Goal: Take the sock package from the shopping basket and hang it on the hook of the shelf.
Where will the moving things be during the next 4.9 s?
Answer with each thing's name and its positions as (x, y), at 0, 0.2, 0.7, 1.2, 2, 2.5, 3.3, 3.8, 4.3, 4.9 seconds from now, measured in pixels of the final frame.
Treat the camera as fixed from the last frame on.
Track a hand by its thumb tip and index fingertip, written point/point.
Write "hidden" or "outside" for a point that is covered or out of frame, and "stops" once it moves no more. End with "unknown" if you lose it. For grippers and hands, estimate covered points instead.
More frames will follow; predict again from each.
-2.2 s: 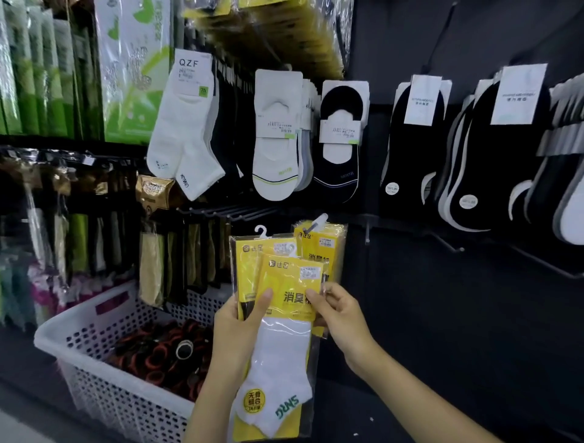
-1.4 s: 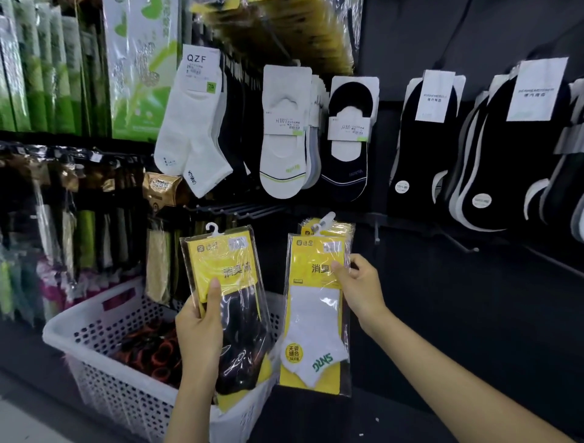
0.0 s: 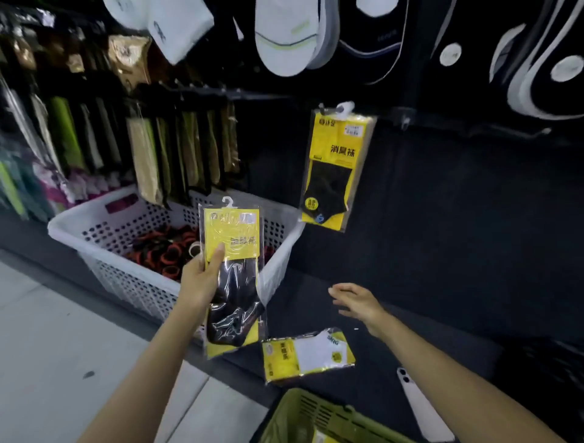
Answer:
yellow package of white socks: (308, 354) (308, 354) (305, 355) (330, 320) (260, 242) (256, 224) (280, 243) (402, 405) (409, 417) (429, 442)
yellow package of black socks, red logo: (233, 279) (234, 302) (234, 301) (236, 302) (203, 197) (197, 187) (229, 184) (380, 265) (411, 305) (411, 313)
small white plastic hanger hook: hidden hidden hidden hidden (343, 103) (341, 107) (332, 132) (446, 288) (476, 339) (479, 351)
left hand: (221, 242)/(224, 261) (224, 269)/(230, 286) (225, 275)/(233, 280) (221, 272)/(230, 277) (227, 195)/(229, 199) (218, 185)/(216, 189) (257, 187)/(261, 188) (391, 298)/(390, 292) (419, 340)/(413, 327) (437, 354)/(419, 332)
right hand: (329, 290)/(330, 290) (315, 334)/(318, 328) (306, 363)/(312, 327) (341, 318)/(347, 319) (345, 148)/(341, 149) (341, 116)/(339, 118) (338, 147)/(337, 144) (437, 291)/(435, 290) (461, 335)/(465, 335) (454, 349)/(452, 331)

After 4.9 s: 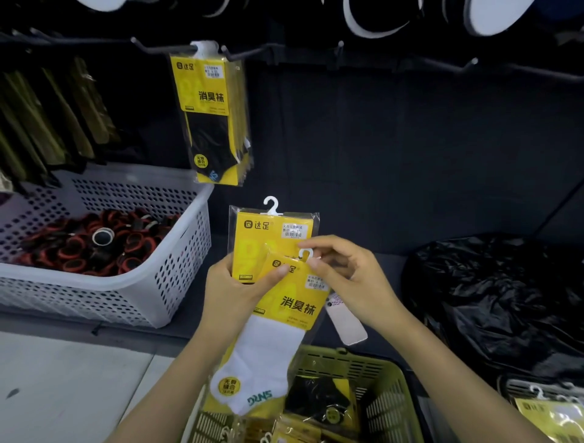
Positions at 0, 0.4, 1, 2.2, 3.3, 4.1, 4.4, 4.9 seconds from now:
yellow package of white socks: (268, 336) (273, 344) (295, 291) (261, 292) (207, 135) hidden hidden hidden
yellow package of black socks, red logo: (265, 239) (270, 237) (287, 229) (242, 199) (107, 176) (197, 168) (199, 155) (218, 130)
small white plastic hanger hook: (306, 255) (322, 246) (333, 239) (268, 191) hidden hidden hidden hidden
left hand: (285, 268)/(277, 255) (283, 260)/(275, 232) (296, 260)/(288, 264) (237, 219)/(244, 207) (25, 100)/(47, 101) (144, 108)/(134, 88) (164, 105)/(146, 81) (195, 113)/(163, 92)
right hand: (306, 261)/(297, 246) (313, 258)/(314, 238) (331, 237)/(328, 228) (290, 241)/(295, 235) (214, 95)/(228, 100) (188, 95)/(184, 89) (193, 91)/(191, 91) (227, 111)/(239, 115)

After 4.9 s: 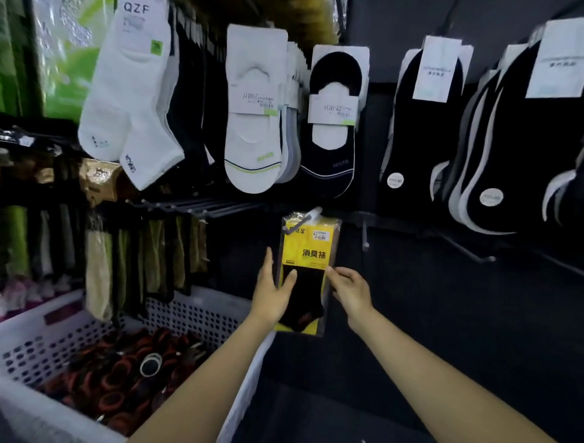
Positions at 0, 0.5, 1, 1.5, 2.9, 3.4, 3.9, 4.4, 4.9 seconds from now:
yellow package of black socks, red logo: hidden hidden outside outside (308, 322) (301, 287) (303, 266) hidden hidden
yellow package of black socks, red logo: hidden hidden hidden hidden (205, 369) (189, 369) (242, 393) (301, 326) (293, 295)
yellow package of grey socks: hidden hidden hidden hidden (175, 313) (154, 312) (206, 314) (195, 367) (202, 366)
left hand: (295, 267)/(268, 245) outside outside outside (201, 316)/(169, 372) (182, 318)/(144, 379) (238, 332)/(224, 356) (186, 314)/(163, 368) (191, 316)/(176, 379)
right hand: (325, 268)/(331, 270) outside outside outside (326, 275)/(323, 282) (319, 270)/(321, 278) (273, 328)/(273, 322) (322, 267)/(312, 269) (318, 273)/(323, 280)

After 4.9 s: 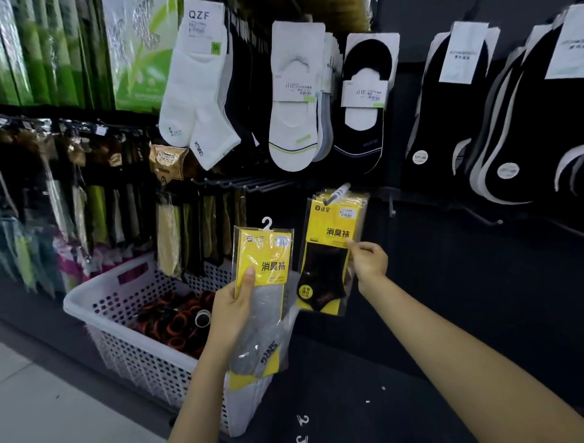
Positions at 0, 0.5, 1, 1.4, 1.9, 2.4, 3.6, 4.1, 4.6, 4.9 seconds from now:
yellow package of black socks, red logo: (327, 258) (339, 231) hidden hidden hidden hidden hidden hidden hidden hidden
yellow package of grey socks: (261, 306) (296, 311) (322, 279) (329, 248) (329, 248) (329, 248) (329, 248) hidden hidden hidden
yellow package of black socks, yellow logo: hidden hidden hidden hidden hidden hidden (374, 359) (345, 300) (326, 263) (327, 255)
yellow package of black socks, yellow logo: hidden hidden hidden hidden hidden hidden (321, 307) (268, 319) (250, 318) (260, 321)
left hand: (253, 267)/(248, 310) (290, 273)/(306, 294) (297, 278)/(295, 262) (306, 308)/(298, 295) outside outside (366, 315)/(344, 293) (256, 262)/(263, 264) (234, 261)/(241, 260) (245, 262)/(252, 261)
right hand: (348, 240)/(352, 247) (312, 276)/(306, 270) (338, 241)/(334, 241) (353, 262)/(357, 262) outside outside (400, 311)/(389, 301) (362, 250)/(356, 258) (338, 239)/(336, 243) (346, 259)/(344, 261)

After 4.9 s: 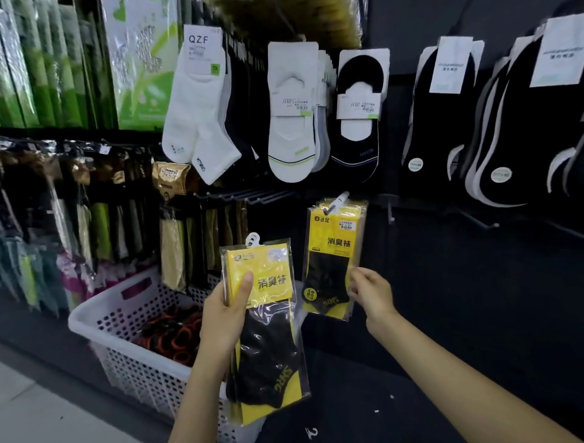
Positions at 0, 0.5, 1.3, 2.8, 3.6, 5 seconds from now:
yellow package of black socks, yellow logo: (266, 331) (312, 339) (329, 285) hidden hidden hidden
yellow package of black socks, red logo: hidden (271, 350) (258, 335) (333, 286) (334, 241) hidden
yellow package of black socks, red logo: hidden hidden hidden (266, 320) (294, 331) (323, 293)
left hand: (249, 273)/(256, 272) (283, 271)/(295, 273) (236, 268)/(246, 286) (249, 269)/(263, 270) (287, 275)/(297, 277) (298, 283)/(294, 262)
right hand: (348, 266)/(346, 269) (331, 282)/(331, 279) (341, 240)/(344, 240) (347, 236)/(344, 237) (318, 283)/(310, 286) (343, 246)/(340, 255)

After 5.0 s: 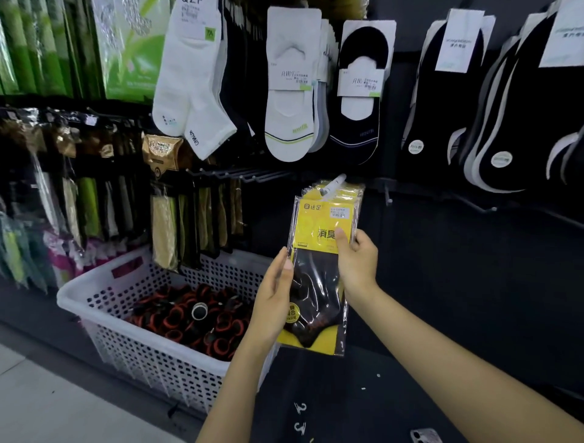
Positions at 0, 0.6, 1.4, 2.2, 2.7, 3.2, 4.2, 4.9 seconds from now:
yellow package of black socks, red logo: (317, 274) (317, 258) stops
yellow package of black socks, red logo: hidden hidden hidden outside outside outside (418, 421) (401, 298)
bunch of yellow sock packages: hidden hidden hidden outside outside outside (404, 373) (302, 303)
left hand: (293, 262)/(289, 243) (298, 319)/(291, 306) outside outside outside outside (419, 355)/(402, 338) (289, 244)/(268, 278)
right hand: (338, 227)/(335, 237) (369, 317)/(367, 320) outside outside outside outside (443, 367)/(447, 359) (411, 238)/(407, 238)

